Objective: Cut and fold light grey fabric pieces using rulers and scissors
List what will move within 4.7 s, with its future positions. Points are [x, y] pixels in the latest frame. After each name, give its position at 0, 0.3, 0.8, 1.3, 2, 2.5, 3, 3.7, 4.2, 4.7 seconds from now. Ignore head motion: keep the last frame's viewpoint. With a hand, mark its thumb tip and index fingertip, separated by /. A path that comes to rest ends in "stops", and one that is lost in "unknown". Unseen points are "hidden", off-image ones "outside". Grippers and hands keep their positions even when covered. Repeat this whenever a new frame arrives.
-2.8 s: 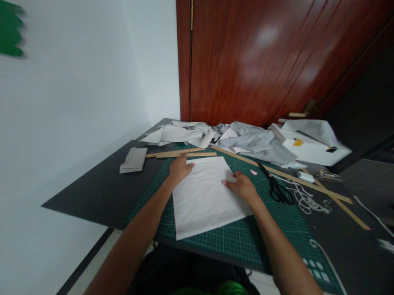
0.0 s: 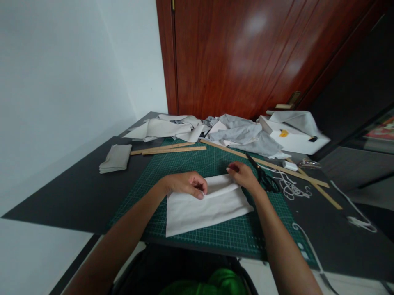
light grey fabric piece: [208, 205] [211, 209] [200, 203] [195, 191] [196, 184] [200, 191] [202, 184] stops
left hand: [205, 203]/[203, 198] [202, 211]/[211, 208] [211, 185]/[206, 183] [202, 165]/[195, 165] [198, 163]/[196, 161] [202, 162]/[210, 172] [201, 159]/[202, 160] [198, 159]/[192, 160] [195, 153]/[186, 153] [190, 156]/[191, 154]
right hand: [227, 169]/[227, 169] [228, 176]/[227, 174] [221, 173]/[221, 167] [218, 171]/[223, 164] [217, 164]/[221, 160] [222, 162]/[223, 159] [228, 159]/[231, 159] [233, 157]/[236, 160] [236, 157]/[241, 154] [239, 159]/[240, 159]

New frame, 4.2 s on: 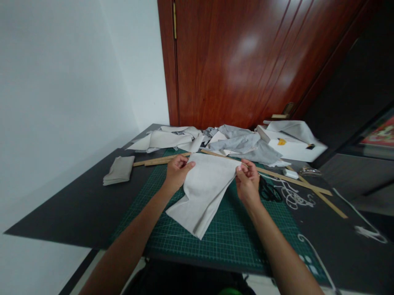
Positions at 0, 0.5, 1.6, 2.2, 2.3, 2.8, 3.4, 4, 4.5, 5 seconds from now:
light grey fabric piece: [204, 191] [204, 192] [201, 205] [192, 198] [193, 197] [192, 199] [191, 197] [191, 197] [190, 196] [190, 192]
left hand: [197, 163]/[189, 163] [193, 167]/[194, 164] [205, 191]/[207, 178] [201, 182]/[202, 176] [205, 185]/[208, 178] [206, 185]/[208, 177] [204, 189]/[209, 178] [204, 188]/[209, 180] [203, 187]/[209, 181] [208, 182]/[207, 183]
right hand: [237, 167]/[241, 164] [239, 169]/[240, 169] [226, 175]/[221, 174] [215, 189]/[210, 187] [217, 200]/[212, 194] [209, 201]/[210, 204] [206, 204]/[196, 198] [208, 209]/[197, 201] [208, 202]/[206, 201] [208, 187]/[212, 183]

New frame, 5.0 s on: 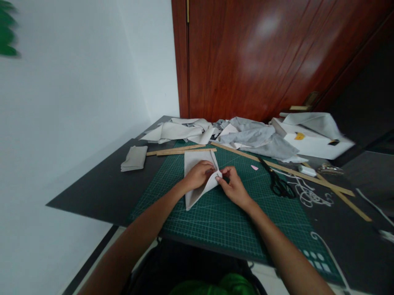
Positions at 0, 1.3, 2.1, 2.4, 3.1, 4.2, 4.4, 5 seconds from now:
light grey fabric piece: [199, 182] [202, 184] [203, 186] [202, 185] [201, 174] [210, 173] [211, 170] [200, 190]
left hand: [217, 173]/[216, 174] [221, 173]/[220, 174] [224, 174]/[223, 175] [225, 172]/[221, 175] [223, 173]/[224, 176] [208, 205]/[215, 193] [202, 186]/[205, 188] [190, 221]/[187, 208]
right hand: [218, 178]/[221, 174] [223, 174]/[222, 176] [224, 174]/[221, 172] [224, 174]/[220, 173] [225, 173]/[223, 175] [237, 163]/[232, 164] [240, 163]/[235, 164] [213, 189]/[213, 196]

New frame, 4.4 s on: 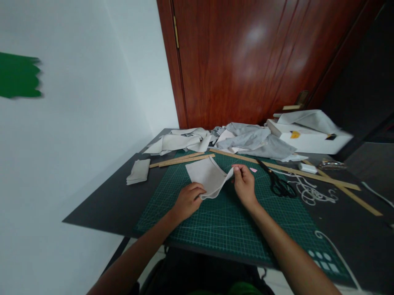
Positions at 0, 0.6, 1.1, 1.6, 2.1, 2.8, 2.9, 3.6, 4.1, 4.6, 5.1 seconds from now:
light grey fabric piece: [209, 176] [201, 196] [204, 205] [195, 192] [198, 196] [199, 194] [199, 194] [201, 197] [200, 202] stops
left hand: [203, 193]/[206, 194] [192, 227]/[189, 215] [191, 255]/[204, 222] [180, 234]/[189, 197] [201, 205]/[195, 199] [215, 231]/[216, 199] [216, 232]/[216, 199] [221, 226]/[221, 202] [218, 186]/[215, 181] [219, 187]/[219, 173] [222, 195]/[220, 176]
right hand: [236, 166]/[232, 168] [211, 194]/[213, 201] [220, 220]/[223, 222] [211, 209]/[211, 216] [214, 233]/[213, 239] [212, 189]/[211, 178] [212, 190]/[210, 183] [216, 182]/[221, 176] [220, 177]/[222, 174] [222, 165]/[223, 163] [216, 168]/[216, 167]

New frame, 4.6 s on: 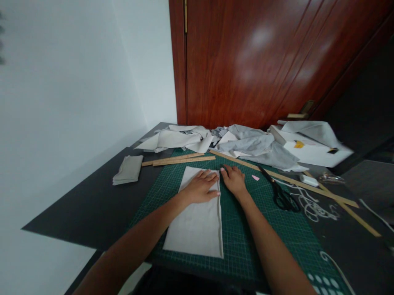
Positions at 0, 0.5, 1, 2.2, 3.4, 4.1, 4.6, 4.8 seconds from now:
left hand: [219, 195]/[219, 178] [223, 204]/[221, 182] [222, 205]/[220, 179] [222, 207]/[221, 179] [223, 207]/[219, 178] [222, 207]/[222, 181] [219, 209]/[220, 183] [219, 210]/[221, 183]
right hand: [223, 170]/[223, 167] [217, 173]/[216, 171] [219, 171]/[217, 170] [221, 171]/[219, 169] [218, 184]/[220, 182] [219, 182]/[220, 184] [217, 197]/[218, 195] [219, 201]/[218, 196]

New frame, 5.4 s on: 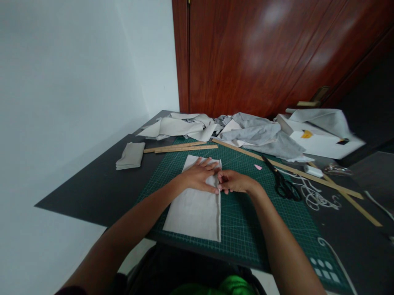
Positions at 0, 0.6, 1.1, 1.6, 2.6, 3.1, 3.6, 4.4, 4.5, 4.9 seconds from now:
light grey fabric piece: [197, 197] [196, 197] [199, 197] [199, 197] [200, 197] [199, 198] [199, 196] [211, 181] stops
left hand: [217, 194]/[221, 172] [217, 193]/[221, 171] [222, 190]/[222, 171] [222, 190]/[222, 170] [218, 187]/[219, 168] [210, 180]/[215, 165] [201, 165]/[201, 156] [201, 168]/[204, 158] [200, 167]/[202, 158] [203, 165]/[194, 163]
right hand: [218, 189]/[221, 184] [220, 188]/[220, 185] [224, 187]/[224, 185] [220, 175]/[217, 177] [219, 170]/[216, 162] [209, 173]/[202, 170] [215, 175]/[210, 173] [227, 174]/[223, 165] [224, 178]/[223, 165] [226, 170]/[232, 166]

